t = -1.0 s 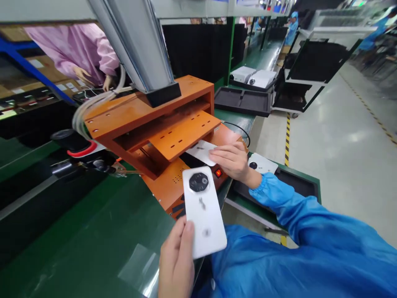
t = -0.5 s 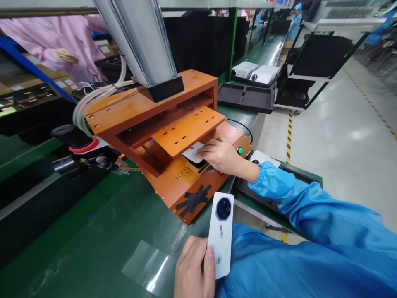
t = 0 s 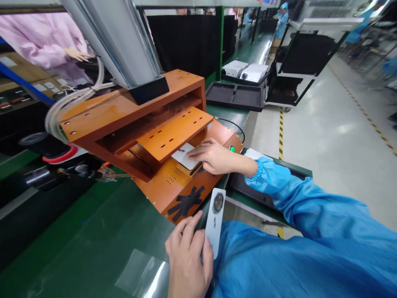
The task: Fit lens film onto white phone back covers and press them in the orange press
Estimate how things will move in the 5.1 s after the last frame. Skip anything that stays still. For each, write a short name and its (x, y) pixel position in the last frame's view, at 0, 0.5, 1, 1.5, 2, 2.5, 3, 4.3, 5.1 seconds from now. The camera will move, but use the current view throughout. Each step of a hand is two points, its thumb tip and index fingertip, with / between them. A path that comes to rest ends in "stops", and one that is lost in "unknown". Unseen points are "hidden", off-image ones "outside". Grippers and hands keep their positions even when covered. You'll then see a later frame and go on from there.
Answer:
white phone back cover: (215, 222) (209, 210) (244, 192) (256, 161) stops
small clear lens film: hidden hidden hidden hidden hidden hidden (137, 264) (148, 281) (147, 291)
left hand: (203, 240)/(207, 238) (204, 228)/(203, 228) (238, 234)/(234, 219) (216, 277)/(221, 268) outside outside (131, 277)/(118, 268) outside unknown

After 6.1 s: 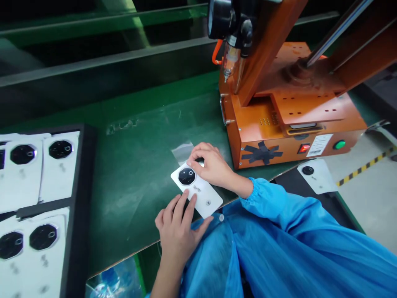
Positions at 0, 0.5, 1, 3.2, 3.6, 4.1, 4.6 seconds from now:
white phone back cover: hidden hidden hidden hidden (314, 122) (317, 136) (281, 206)
white phone back cover: (197, 190) (196, 189) (196, 188) (349, 176) (367, 172) (333, 132) (294, 114)
right hand: (189, 162)/(190, 166) (185, 170)/(187, 174) (185, 168)/(188, 171) (389, 214)/(368, 199) outside/(391, 195) (355, 152)/(341, 141) (307, 119)/(294, 116)

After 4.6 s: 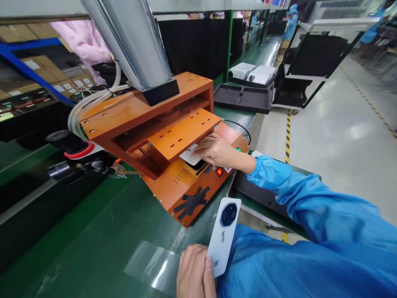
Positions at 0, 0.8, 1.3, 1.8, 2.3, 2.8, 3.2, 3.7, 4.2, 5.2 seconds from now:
white phone back cover: (223, 236) (215, 208) (240, 210) (260, 165) stops
white phone back cover: hidden hidden hidden hidden outside outside outside outside outside (168, 273)
small clear lens film: hidden hidden hidden hidden hidden hidden (127, 259) (145, 260) (144, 267) (139, 272)
left hand: (205, 260)/(216, 258) (204, 224)/(204, 224) (237, 233)/(237, 222) (231, 262)/(235, 252) (129, 280)/(134, 271) (124, 269)/(121, 263) (127, 266)/(123, 257) (121, 273)/(80, 272) unknown
right hand: (198, 158)/(193, 158) (247, 158)/(237, 153) (245, 208)/(238, 207) (260, 164)/(262, 161) (235, 218)/(230, 222) (118, 266)/(119, 267) (121, 266)/(125, 263) (148, 260)/(143, 264) (150, 268)/(143, 275) (132, 259)/(134, 262)

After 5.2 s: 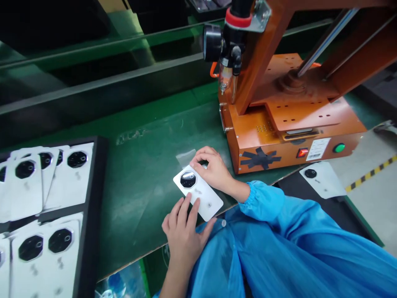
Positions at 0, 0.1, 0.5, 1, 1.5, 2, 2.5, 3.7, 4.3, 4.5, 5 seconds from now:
white phone back cover: (198, 192) (199, 193) (198, 192) (198, 192) (197, 193) (198, 192) (198, 191) (194, 200) stops
small clear lens film: (189, 175) (188, 177) (186, 179) (185, 179) (186, 180) (186, 181) (187, 179) (187, 184) (186, 183) stops
left hand: (209, 216)/(197, 201) (211, 216)/(201, 200) (213, 215)/(200, 199) (213, 215)/(200, 199) (212, 214)/(200, 200) (212, 215)/(200, 199) (212, 214)/(201, 199) (182, 187)/(176, 184) (183, 181)/(177, 181) (183, 183)/(175, 177) (182, 180)/(178, 182)
right hand: (192, 164)/(192, 167) (189, 168)/(190, 171) (186, 175)/(188, 178) (188, 174)/(190, 178) (189, 173)/(190, 176) (188, 176)/(191, 177) (193, 172)/(189, 167) (196, 212)/(194, 200) (189, 190)/(192, 177) stops

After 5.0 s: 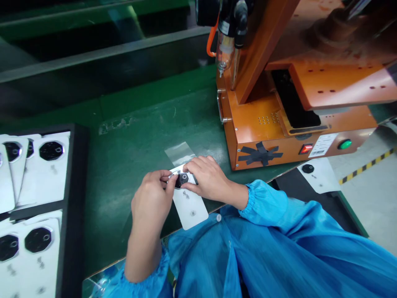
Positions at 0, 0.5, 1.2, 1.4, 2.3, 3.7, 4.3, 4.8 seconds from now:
white phone back cover: (188, 196) (189, 198) (179, 199) (179, 199) (177, 200) hidden (178, 198) (250, 198)
small clear lens film: (178, 175) (180, 176) (178, 179) (173, 182) (174, 182) (178, 181) hidden hidden
left hand: (174, 175)/(170, 176) (174, 174)/(171, 178) (183, 194)/(168, 174) (183, 194)/(168, 174) (180, 207)/(156, 182) unknown
right hand: (182, 186)/(186, 173) (180, 181)/(183, 168) (181, 174)/(184, 177) (178, 181)/(181, 186) (178, 179)/(179, 185) (181, 170)/(183, 174) (180, 219)/(176, 202) (281, 235)/(268, 228)

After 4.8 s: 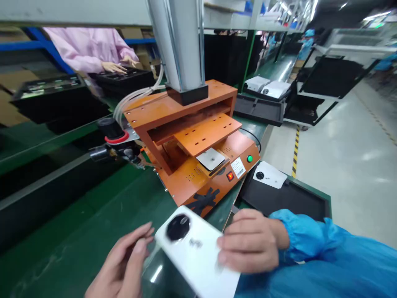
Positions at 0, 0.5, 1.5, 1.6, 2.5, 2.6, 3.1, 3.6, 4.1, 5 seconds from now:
white phone back cover: (211, 158) (217, 159) hidden hidden (234, 226) (236, 230) (266, 225) (270, 176) (259, 179) (259, 179)
white phone back cover: (197, 251) (251, 160) (209, 156) (209, 157) (210, 160) (210, 160) (210, 160) hidden hidden hidden
left hand: (142, 242)/(142, 225) (224, 165)/(213, 149) (226, 253)/(233, 245) unknown
right hand: (229, 267)/(224, 267) (270, 176)/(264, 167) (220, 157)/(210, 156) (219, 159)/(210, 158) (258, 165)/(250, 158) (258, 168)/(249, 160) (264, 213)/(268, 229) (270, 180)/(272, 176) (248, 199)/(246, 200) (114, 256)/(109, 256)

